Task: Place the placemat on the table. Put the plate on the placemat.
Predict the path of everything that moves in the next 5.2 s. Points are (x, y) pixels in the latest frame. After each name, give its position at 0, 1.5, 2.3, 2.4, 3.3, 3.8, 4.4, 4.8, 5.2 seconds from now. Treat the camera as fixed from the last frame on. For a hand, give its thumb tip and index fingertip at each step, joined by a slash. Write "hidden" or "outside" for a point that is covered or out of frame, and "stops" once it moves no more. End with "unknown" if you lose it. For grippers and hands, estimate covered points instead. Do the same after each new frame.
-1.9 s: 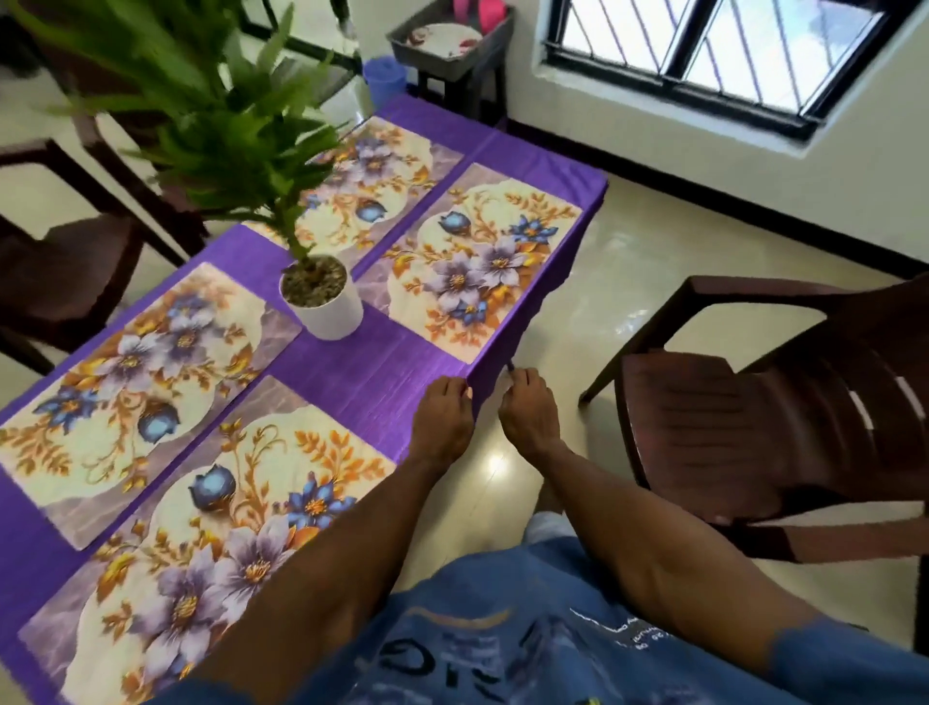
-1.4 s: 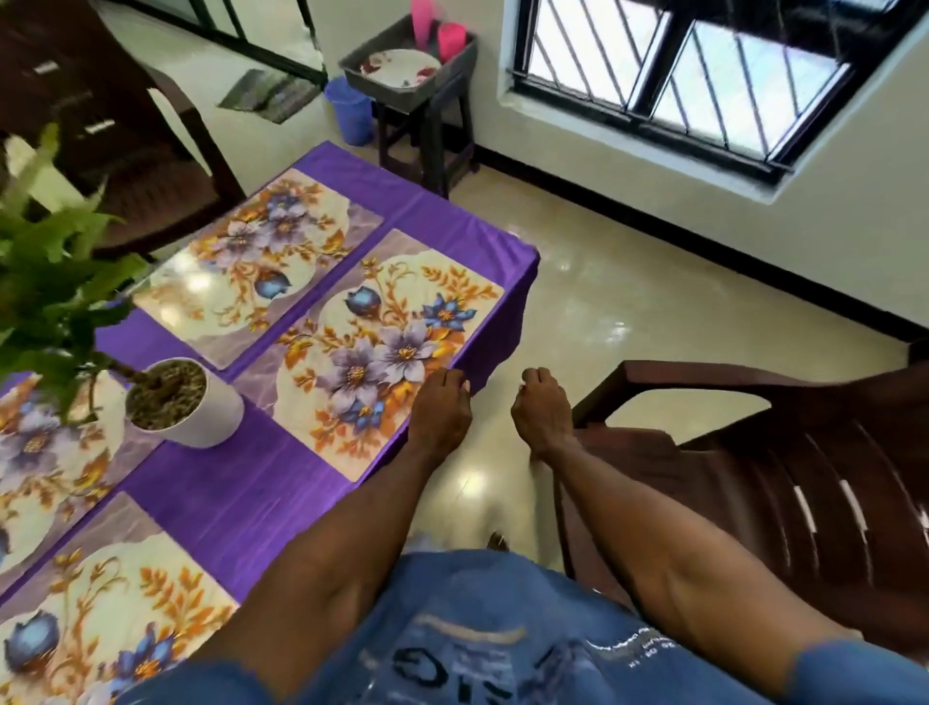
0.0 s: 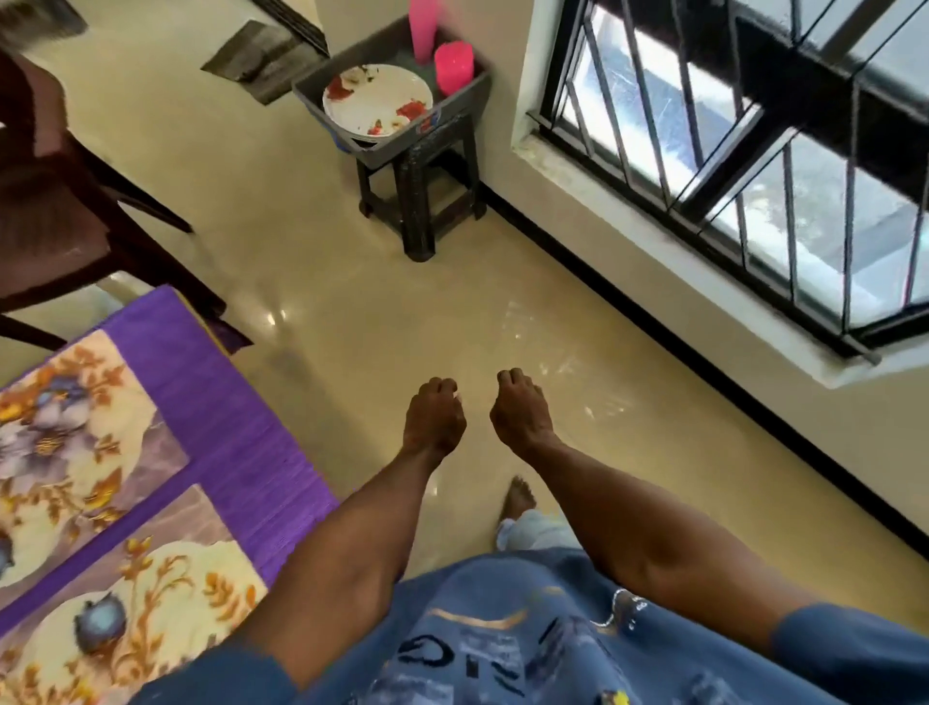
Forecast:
white plate with rose pattern: (377, 100) (377, 100) (375, 98) (376, 106) (366, 64) (298, 46) (124, 113) (3, 200) outside
left hand: (454, 398)/(452, 391) (314, 87)/(313, 82) (332, 69)/(319, 71) (334, 76)/(323, 87) (317, 20)/(316, 38) (231, 28)/(244, 47) (42, 134)/(70, 151) outside outside
right hand: (509, 398)/(502, 382) (372, 74)/(374, 69) (406, 94)/(426, 95) (409, 98)/(428, 102) (414, 54)/(415, 61) outside/(336, 8) (126, 34)/(141, 53) outside outside

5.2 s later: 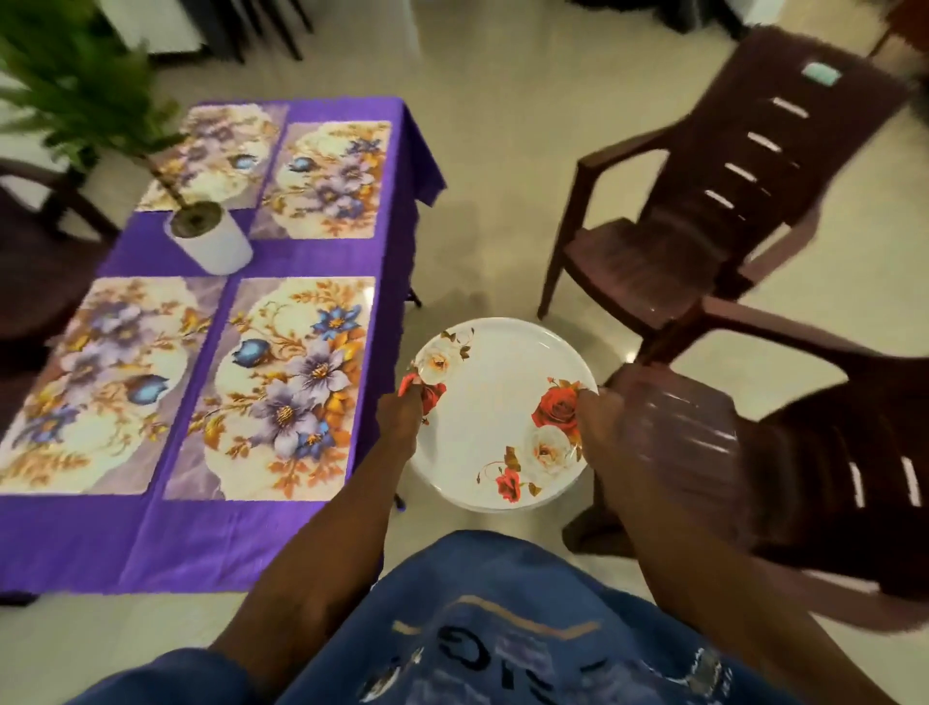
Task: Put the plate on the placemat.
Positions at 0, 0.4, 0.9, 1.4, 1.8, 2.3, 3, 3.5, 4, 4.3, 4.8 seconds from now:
white plate with rose pattern: (499, 411) (450, 338) (351, 247) (337, 195) (344, 160) (332, 160) (333, 161) (335, 158) (330, 154) (331, 174) (321, 287)
left hand: (421, 379)/(427, 397) (361, 338)/(378, 346) (273, 266)/(299, 271) (286, 218)/(297, 240) (302, 172)/(310, 187) (291, 189)/(302, 203) (302, 192)/(303, 211) (303, 197)/(311, 204) (300, 190)/(301, 201) (310, 217)/(313, 233) (314, 351)/(315, 350)
right hand: (586, 392)/(577, 396) (509, 298)/(510, 304) (392, 205)/(396, 213) (357, 151)/(360, 159) (353, 132)/(355, 142) (336, 126)/(339, 136) (334, 126)/(334, 125) (329, 133)/(324, 128) (326, 117)/(323, 112) (315, 127)/(315, 141) (297, 234)/(298, 243)

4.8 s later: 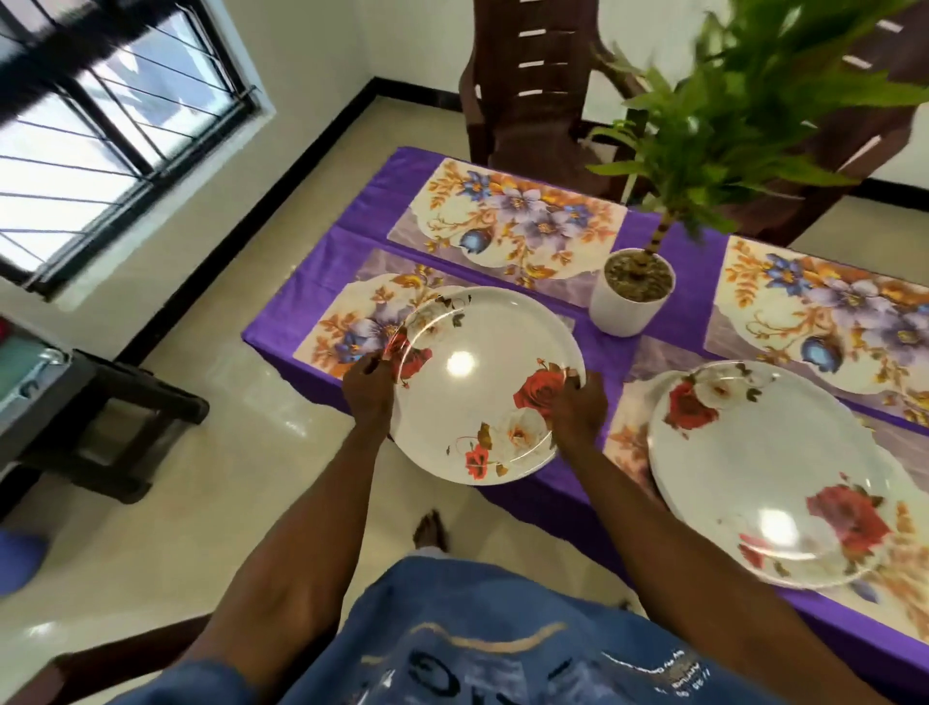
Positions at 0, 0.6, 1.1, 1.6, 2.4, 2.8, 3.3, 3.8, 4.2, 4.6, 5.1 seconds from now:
white plate with rose pattern: (483, 384) (427, 342) stops
white plate with rose pattern: (769, 472) (769, 472) (769, 472) (769, 472) (769, 472) (769, 472) (746, 466) (743, 466) (745, 467) (748, 466) (816, 462)
left hand: (389, 356)/(397, 359) (347, 317)/(352, 313) (347, 316)/(349, 307) (345, 315)/(345, 310) (453, 347)/(454, 344) (616, 401)/(617, 397) (697, 424)/(662, 413) (704, 408)/(657, 410) (692, 420)/(659, 412) (705, 411)/(667, 413) (787, 397)/(762, 401)
right hand: (577, 374)/(576, 377) (505, 341)/(503, 342) (504, 337)/(512, 336) (508, 343)/(511, 338) (527, 379)/(539, 361) (671, 453)/(676, 425) (866, 522)/(910, 520) (866, 495)/(896, 518) (854, 493)/(885, 519) (864, 482)/(896, 514) outside

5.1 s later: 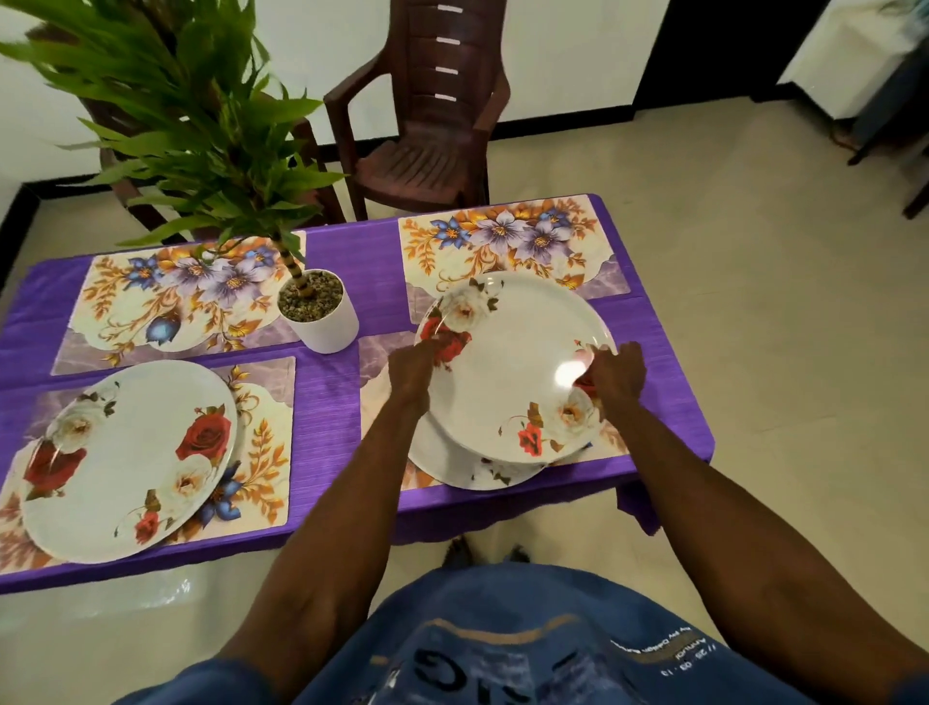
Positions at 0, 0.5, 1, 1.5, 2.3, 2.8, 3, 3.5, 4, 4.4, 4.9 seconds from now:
white plate with rose pattern: (515, 366) (633, 366) (812, 370) (812, 300) (646, 146) (563, 109) (533, 119) (460, 173) (487, 236) (490, 224) (510, 216)
left hand: (446, 339)/(439, 349) (566, 323)/(567, 330) (759, 329)/(755, 340) (770, 272)/(767, 272) (607, 128)/(611, 138) (551, 107)/(548, 123) (534, 125)/(533, 126) (495, 195)/(487, 192) (560, 223)/(564, 244) (541, 195)/(531, 210) (579, 167)/(561, 210)
right hand: (604, 348)/(620, 352) (744, 366)/(750, 371) outside outside/(926, 295) (695, 105)/(696, 114) (571, 58)/(571, 63) (527, 68)/(527, 73) (422, 122)/(419, 126) (421, 216)/(411, 227) (438, 221)/(431, 223) (451, 217)/(449, 225)

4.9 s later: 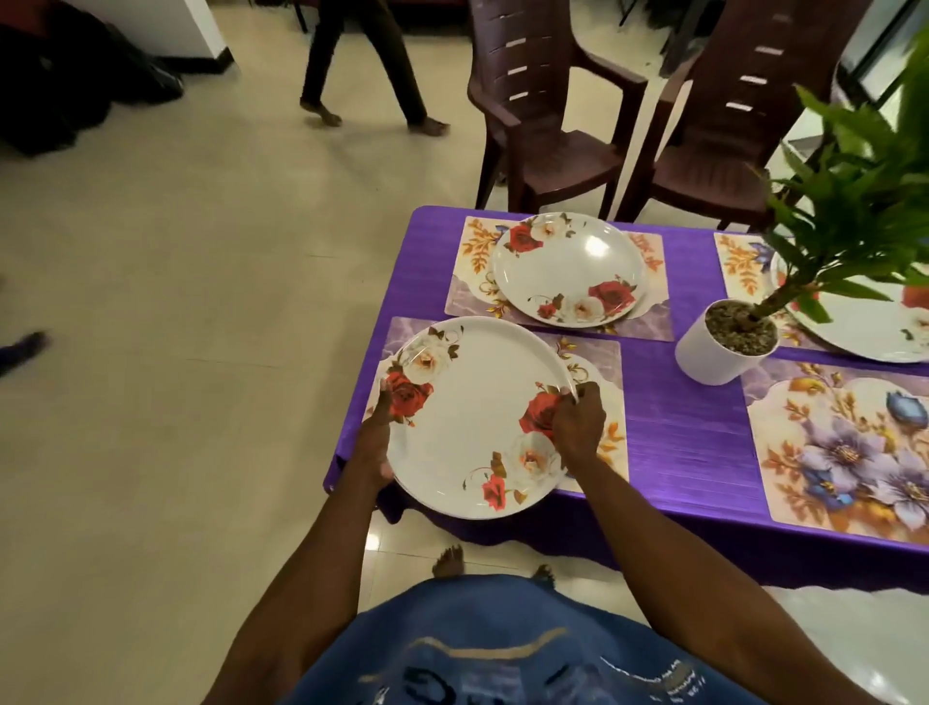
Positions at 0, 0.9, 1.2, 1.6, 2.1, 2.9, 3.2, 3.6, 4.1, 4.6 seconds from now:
white plate with rose pattern: (479, 417) (533, 425) (538, 424) (524, 422) (541, 424) (523, 422) (541, 425) (647, 446) (841, 503) (844, 462)
left hand: (392, 380)/(415, 400) (405, 390)/(402, 392) (400, 402)/(401, 396) (408, 380)/(413, 391) (398, 399)/(404, 403) (394, 383)/(384, 380) (443, 368)/(449, 375) (536, 391)/(539, 397) (787, 451)/(784, 452) (801, 423)/(784, 414)
right hand: (569, 394)/(570, 393) (625, 423)/(628, 422) (633, 431)/(636, 428) (619, 423)/(620, 424) (632, 430)/(629, 428) (613, 421)/(615, 418) (636, 437)/(638, 434) (769, 481)/(775, 475) outside outside

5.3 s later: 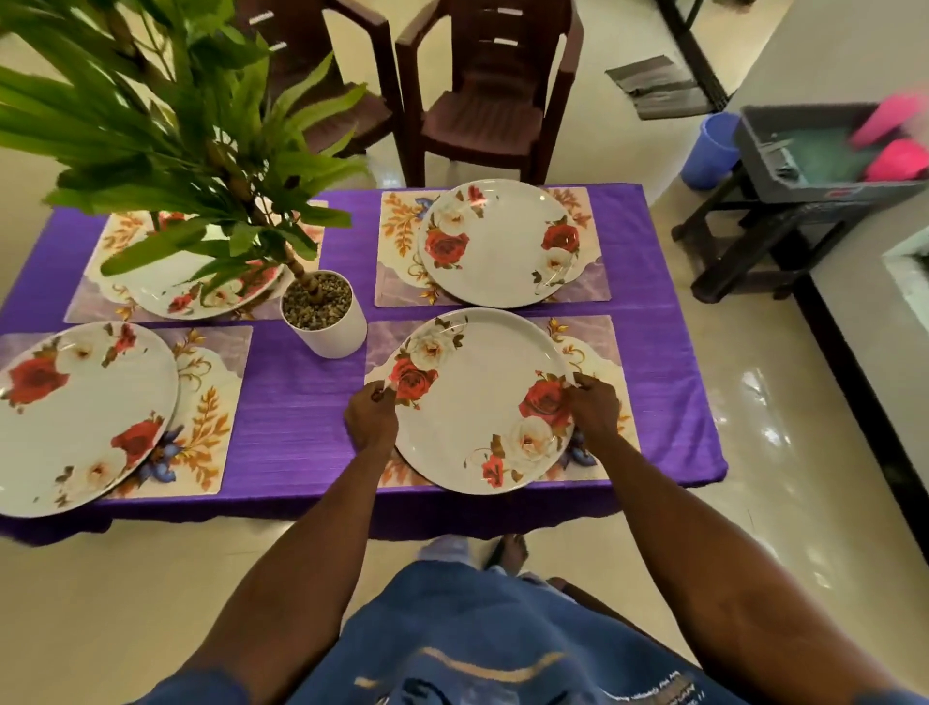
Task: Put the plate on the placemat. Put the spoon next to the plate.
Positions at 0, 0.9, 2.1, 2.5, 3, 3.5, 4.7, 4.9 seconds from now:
white plate with rose pattern: (483, 400) (484, 395) (435, 392) (435, 392) hidden hidden hidden hidden
bunch of metal spoons: hidden hidden hidden hidden hidden (867, 132) (821, 175) (823, 167)
left hand: (387, 390)/(388, 388) (394, 390)/(370, 381) (864, 397)/(855, 386) (878, 370)/(868, 365) (831, 233)/(825, 232) (808, 177)/(801, 178) (798, 190)/(788, 198) (794, 182)/(788, 190)
right hand: (570, 389)/(563, 385) (576, 392)/(581, 384) (919, 421)/(903, 405) outside/(924, 385) (895, 248)/(887, 243) (860, 185)/(860, 184) (854, 171)/(847, 175) (859, 165)/(849, 170)

